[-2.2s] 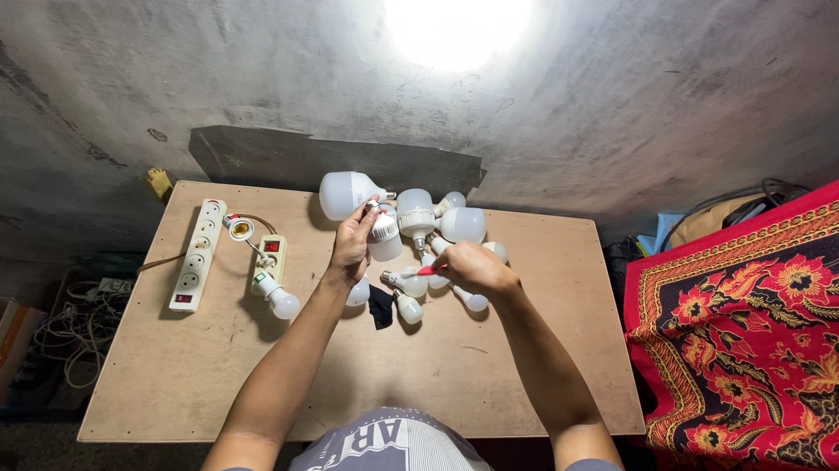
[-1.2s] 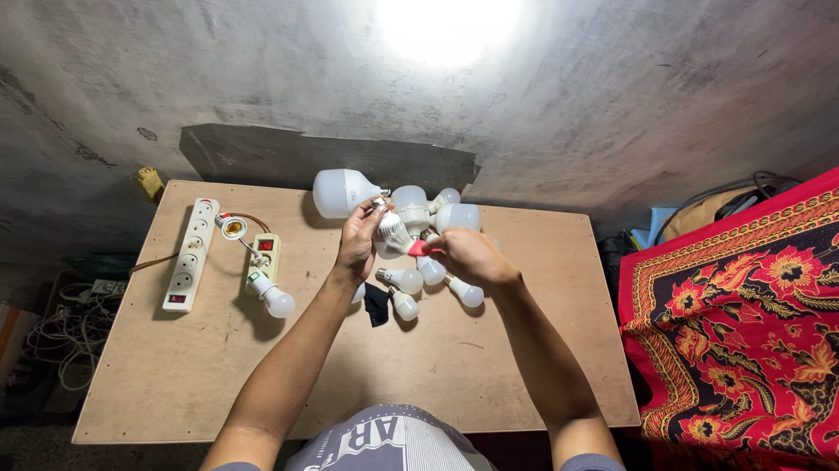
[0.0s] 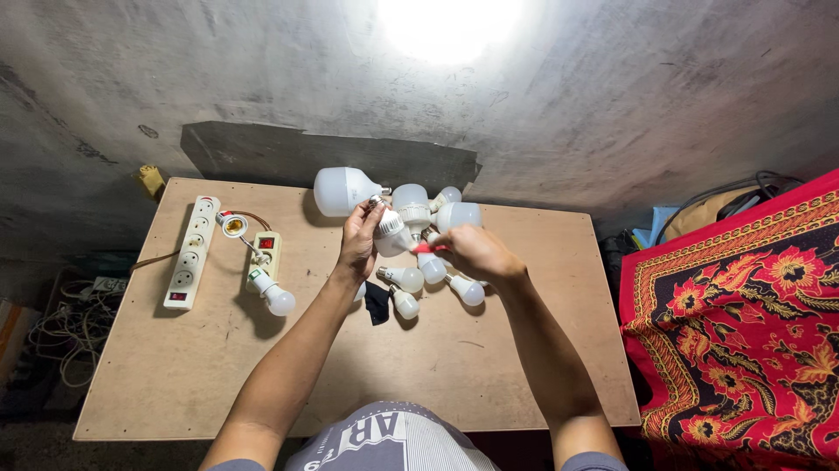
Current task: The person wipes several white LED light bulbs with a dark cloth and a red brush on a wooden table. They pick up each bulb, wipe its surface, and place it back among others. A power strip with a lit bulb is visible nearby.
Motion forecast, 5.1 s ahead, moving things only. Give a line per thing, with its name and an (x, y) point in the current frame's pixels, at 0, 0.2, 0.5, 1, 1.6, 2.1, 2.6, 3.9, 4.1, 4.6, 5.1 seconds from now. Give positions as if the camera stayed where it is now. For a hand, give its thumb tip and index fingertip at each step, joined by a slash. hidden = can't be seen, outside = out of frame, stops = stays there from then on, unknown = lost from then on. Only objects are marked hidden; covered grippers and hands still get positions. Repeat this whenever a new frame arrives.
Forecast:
red-handled brush: (423, 247) (437, 252) (419, 239) (421, 228) (417, 232) (428, 218) (435, 214) (416, 225) (419, 257) (421, 251) (418, 227)
right hand: (433, 251)/(425, 247) (449, 253)/(443, 253) (429, 246)/(424, 240) (431, 235)/(424, 230) (424, 240)/(418, 231) (437, 227)/(433, 218) (446, 223)/(440, 214) (426, 236)/(419, 227) (426, 261)/(421, 256) (432, 256)/(423, 250) (430, 236)/(418, 224)

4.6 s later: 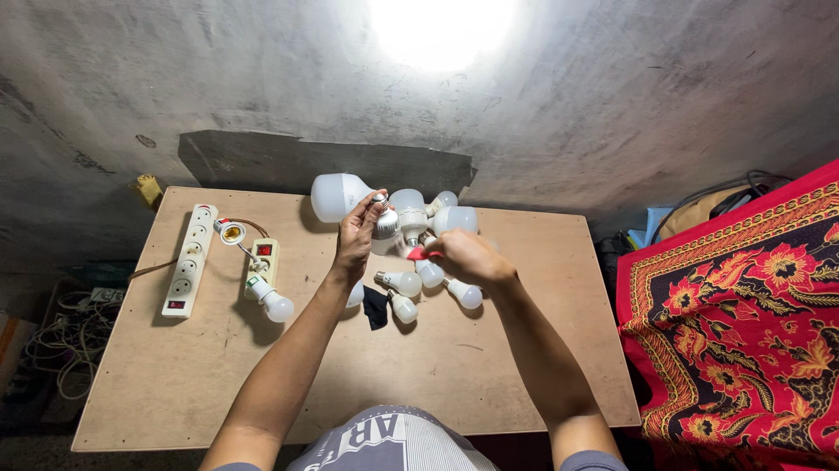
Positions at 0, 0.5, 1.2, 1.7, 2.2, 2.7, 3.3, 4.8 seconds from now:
red-handled brush: (418, 254) (415, 231) (414, 253) (413, 229) (423, 222) (433, 236) (430, 232) (419, 231)
right hand: (429, 259)/(421, 253) (427, 239)/(415, 228) (425, 258)/(419, 252) (426, 238)/(417, 228) (430, 231)/(426, 222) (449, 245)/(438, 239) (443, 242)/(435, 234) (430, 240)/(420, 231)

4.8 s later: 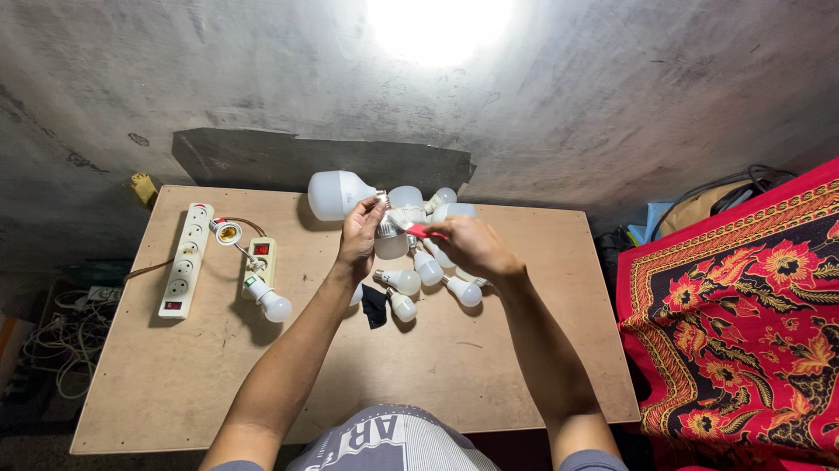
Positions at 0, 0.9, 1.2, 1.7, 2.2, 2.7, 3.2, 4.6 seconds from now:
red-handled brush: (418, 230) (432, 251) (418, 232) (427, 217) (432, 214) (435, 229) (431, 246) (429, 214)
right hand: (429, 239)/(419, 230) (442, 256)/(435, 248) (429, 242)/(415, 230) (437, 228)/(431, 218) (442, 224)/(437, 213) (447, 240)/(434, 227) (442, 250)/(431, 242) (441, 225)/(430, 212)

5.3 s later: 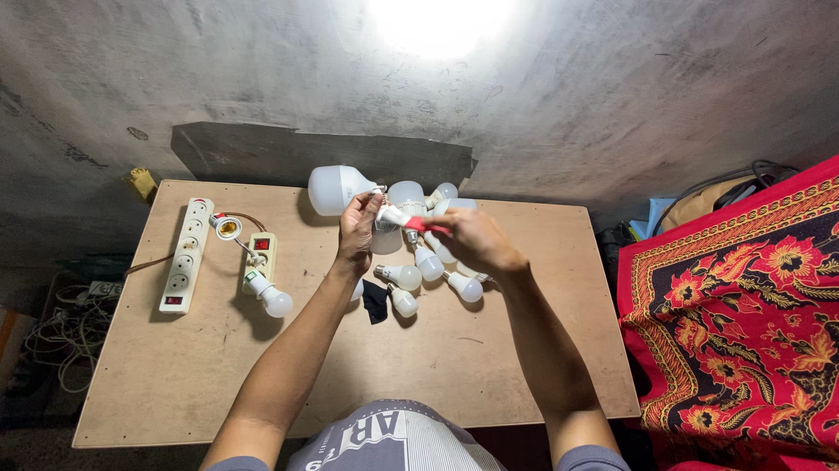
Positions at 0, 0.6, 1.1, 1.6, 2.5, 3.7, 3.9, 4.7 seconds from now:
red-handled brush: (417, 224) (413, 225) (427, 210) (440, 223) (418, 243) (420, 245) (437, 245) (431, 217)
left hand: (377, 197)/(380, 194) (375, 195)/(386, 196) (380, 198)/(381, 193) (376, 197)/(387, 197) (379, 199)/(389, 194) (379, 197)/(391, 188) (374, 196)/(386, 189) (383, 199)/(402, 193)
right hand: (429, 234)/(417, 224) (426, 234)/(409, 222) (439, 219)/(433, 208) (455, 233)/(441, 222) (431, 251)/(419, 244) (435, 249)/(427, 246) (461, 249)/(451, 245) (449, 226)/(440, 215)

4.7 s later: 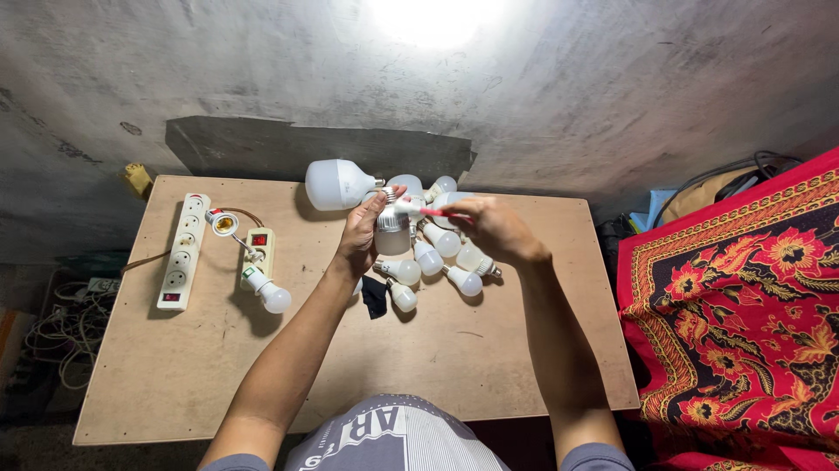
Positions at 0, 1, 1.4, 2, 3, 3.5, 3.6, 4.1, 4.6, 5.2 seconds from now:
white LED bulb with ribbed neck: (392, 226) (391, 212) (392, 210) (393, 211) (399, 211) stops
red-handled brush: (429, 212) (447, 216) (430, 220) (443, 215) (435, 221) (432, 224) (453, 211) (446, 220) (439, 225) (436, 221)
left hand: (380, 194)/(400, 188) (370, 204)/(362, 198) (363, 209)/(358, 201) (366, 218)/(363, 222) (375, 220)/(377, 221) (383, 218)/(381, 221) (384, 220)/(381, 223) (389, 222)/(379, 221) stops
right hand: (447, 221)/(438, 210) (456, 224)/(450, 205) (437, 232)/(432, 211) (458, 231)/(446, 210) (448, 236)/(436, 212) (443, 238)/(432, 214) (460, 221)/(454, 207) (460, 232)/(447, 214) (442, 235)/(439, 217) (442, 233)/(438, 213)

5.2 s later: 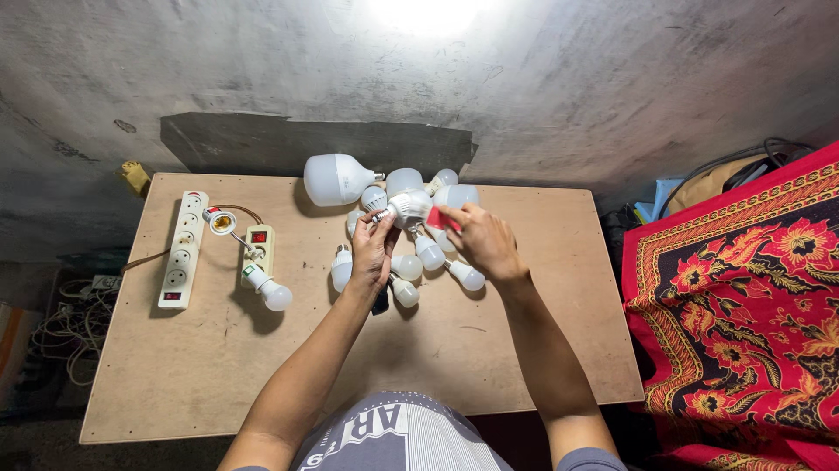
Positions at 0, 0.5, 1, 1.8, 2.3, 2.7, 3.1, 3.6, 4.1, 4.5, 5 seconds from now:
white LED bulb with ribbed neck: (406, 209) (410, 212) (406, 216) (404, 216) (405, 216) (398, 219) (395, 209) (396, 212) (388, 215) (392, 219) (395, 218)
red-handled brush: (438, 217) (435, 221) (432, 220) (450, 228) (445, 224) (430, 219) (451, 210) (455, 217) (446, 227) (433, 236) (428, 234)
left hand: (388, 218)/(379, 212) (390, 219)/(383, 212) (389, 216)/(383, 204) (384, 213)/(382, 196) (385, 211)/(382, 191) (381, 207)/(380, 187) (378, 202)/(365, 192) (376, 202)/(369, 193) (369, 201)/(371, 186) (378, 197)/(373, 186) (379, 196)/(378, 189)
right hand: (443, 229)/(439, 209) (439, 232)/(440, 216) (435, 230)/(438, 212) (450, 234)/(457, 228) (443, 233)/(447, 220) (436, 233)/(441, 216) (453, 220)/(460, 204) (455, 223)/(463, 213) (449, 233)/(458, 231) (433, 241)/(442, 241) (429, 240)/(433, 230)

